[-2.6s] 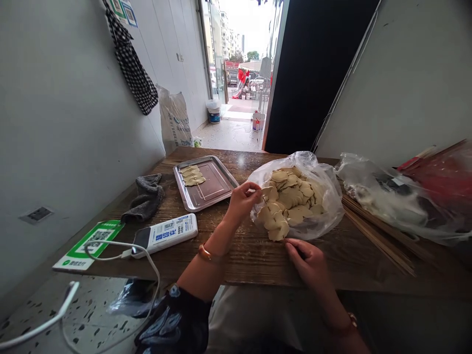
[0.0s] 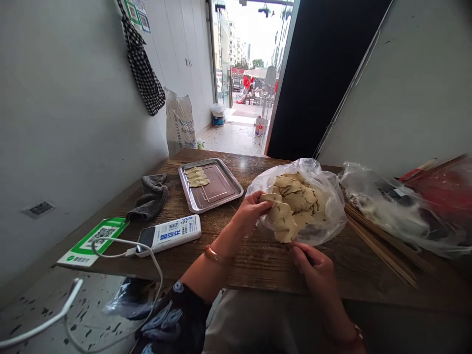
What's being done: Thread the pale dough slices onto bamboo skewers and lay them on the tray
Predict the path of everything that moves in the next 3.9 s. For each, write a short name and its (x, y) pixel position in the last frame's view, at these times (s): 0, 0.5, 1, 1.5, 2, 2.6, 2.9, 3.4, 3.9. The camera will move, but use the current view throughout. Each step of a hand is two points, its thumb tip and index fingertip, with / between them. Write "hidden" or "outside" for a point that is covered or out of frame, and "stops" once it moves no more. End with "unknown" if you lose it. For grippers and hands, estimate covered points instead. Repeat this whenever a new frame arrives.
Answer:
bamboo skewer with dough slices: (283, 222) (280, 221) (281, 217) (270, 213) (267, 214) (273, 210) (281, 211) (281, 210) (278, 209)
pale dough slice: (270, 199) (270, 196) (269, 194) (258, 192) (258, 194) (259, 190) hidden hidden hidden
left hand: (275, 203)/(268, 201) (273, 200)/(272, 195) (261, 188)/(279, 194) (265, 191)/(275, 192) (265, 192)/(273, 193) (264, 190)/(274, 194) (279, 209)/(283, 208) (281, 209)/(280, 208) (285, 213)/(280, 204)
right hand: (294, 248)/(288, 244) (295, 246)/(287, 244) (293, 244)/(287, 245) (278, 244)/(273, 240) (275, 243)/(270, 238) (280, 236)/(274, 231) (287, 229)/(280, 225) (283, 227)/(279, 227) (281, 225)/(277, 228)

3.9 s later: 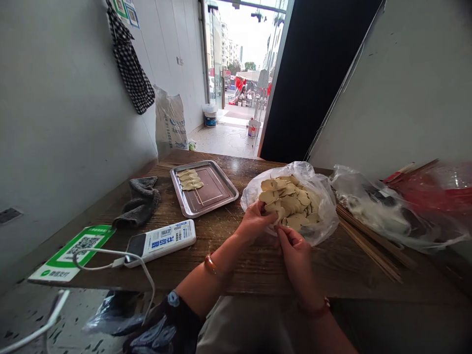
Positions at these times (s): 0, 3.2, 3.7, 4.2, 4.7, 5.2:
bamboo skewer with dough slices: (275, 212) (202, 176) stops
bamboo skewer: hidden hidden hidden hidden (352, 226) (343, 265)
left hand: (282, 217)/(278, 208) (276, 211)/(277, 210) (272, 201)/(270, 200) (272, 199)/(269, 197) (271, 200)/(269, 200) (276, 206)/(274, 204)
right hand: (278, 229)/(274, 231) (225, 177)/(225, 178) (346, 210)/(342, 208) (356, 235)/(356, 232) (361, 232)/(359, 237) (343, 240)/(338, 243)

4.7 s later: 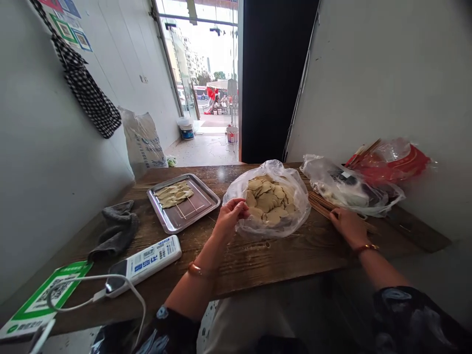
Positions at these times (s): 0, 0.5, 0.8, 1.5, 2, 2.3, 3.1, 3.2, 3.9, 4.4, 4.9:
bamboo skewer: (324, 209) (316, 245) (301, 255) (304, 257) (299, 252) (281, 249) (275, 242) stops
left hand: (245, 202)/(245, 202) (251, 207)/(251, 205) (268, 218)/(266, 216) (274, 218)/(277, 214) (265, 206)/(261, 205) (261, 210)/(259, 206) (262, 210)/(260, 208) (262, 209)/(260, 208) (266, 212)/(265, 212) stops
right hand: (332, 213)/(332, 218) (312, 224)/(310, 227) (296, 240)/(295, 242) (298, 239)/(295, 243) (294, 243)/(289, 236) (281, 247)/(275, 240) (280, 248)/(272, 240) (279, 248)/(272, 240) (278, 246)/(270, 238) (281, 248)/(274, 239) (280, 248)/(274, 241)

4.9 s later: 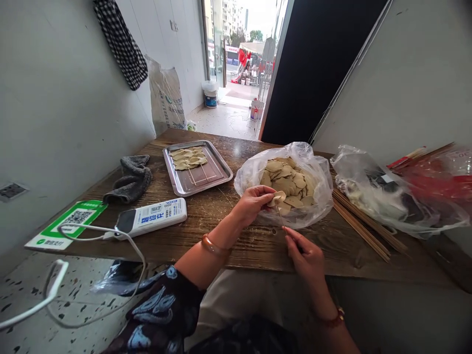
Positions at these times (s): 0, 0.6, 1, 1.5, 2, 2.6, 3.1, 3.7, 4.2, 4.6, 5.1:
bamboo skewer: (285, 230) (285, 230) (284, 228) (284, 227) (287, 228) (288, 229) (288, 229) (300, 233) (298, 233) (295, 233) (286, 234)
pale dough slice: (279, 197) (279, 195) (280, 195) (281, 196) (283, 198) (290, 205) (291, 207) (300, 221) (298, 222) (293, 224) (283, 227)
left hand: (278, 196)/(276, 195) (279, 196)/(278, 194) (280, 196)/(278, 195) (281, 199)/(280, 198) (281, 205)/(282, 191) (292, 203)/(285, 213) (294, 208)/(285, 215) (279, 195)/(280, 195) (279, 204)/(283, 205) (275, 192)/(271, 190) (275, 188)/(270, 187)
right hand: (287, 237)/(282, 228) (289, 236)/(283, 228) (289, 235)/(282, 226) (289, 234)/(282, 227) (290, 234)/(283, 226) (290, 235)/(285, 231) (292, 233)/(284, 230) (302, 232)/(296, 233) (301, 232)/(294, 233) (297, 234)/(290, 235) (287, 235)/(281, 237)

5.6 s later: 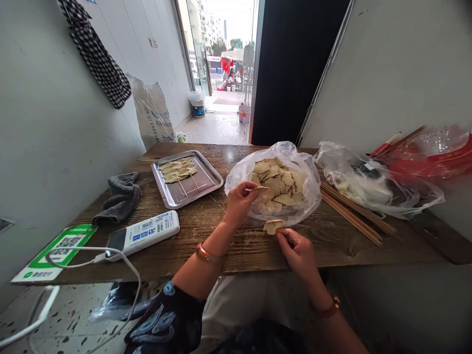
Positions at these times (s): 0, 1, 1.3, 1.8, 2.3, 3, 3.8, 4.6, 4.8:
bamboo skewer: (277, 233) (277, 233) (277, 234) (278, 233) (280, 232) (282, 230) (281, 229) (294, 226) (293, 227)
pale dough slice: (274, 226) (273, 227) (273, 228) (275, 226) (276, 225) (280, 223) (278, 219) (294, 220) (292, 219)
pale dough slice: (260, 189) (261, 195) (261, 194) (264, 195) (268, 196) (277, 202) (276, 205) (294, 208) (292, 207)
left hand: (260, 191)/(257, 189) (260, 192)/(256, 191) (259, 191)/(255, 192) (264, 193)/(259, 193) (268, 199)/(264, 197) (278, 204)/(278, 202) (280, 207)/(279, 208) (258, 193)/(261, 192) (259, 196)/(261, 195)
right hand: (278, 234)/(275, 237) (279, 236)/(274, 237) (279, 237)/(274, 236) (280, 235)/(275, 237) (282, 233)/(277, 238) (283, 233)/(278, 236) (283, 232)/(279, 235) (295, 228)/(291, 231) (294, 229)/(290, 231)

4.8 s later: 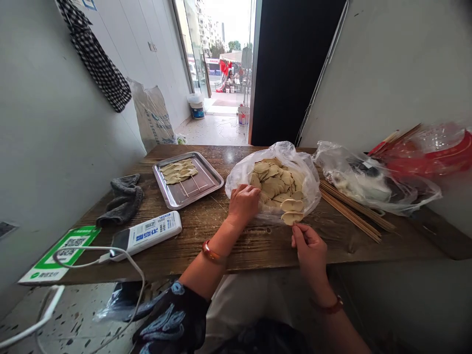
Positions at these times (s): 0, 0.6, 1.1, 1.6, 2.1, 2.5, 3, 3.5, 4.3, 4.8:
pale dough slice: hidden (260, 198) (259, 198) (260, 198) (269, 195) (265, 198) stops
left hand: (259, 195)/(262, 194) (254, 199)/(251, 205) (251, 207)/(251, 212) (253, 202)/(258, 193) (262, 195)/(265, 191) (256, 196)/(259, 193) (261, 203)/(267, 198) (259, 204)/(261, 199) (260, 203)/(265, 197) (264, 203)/(268, 201)

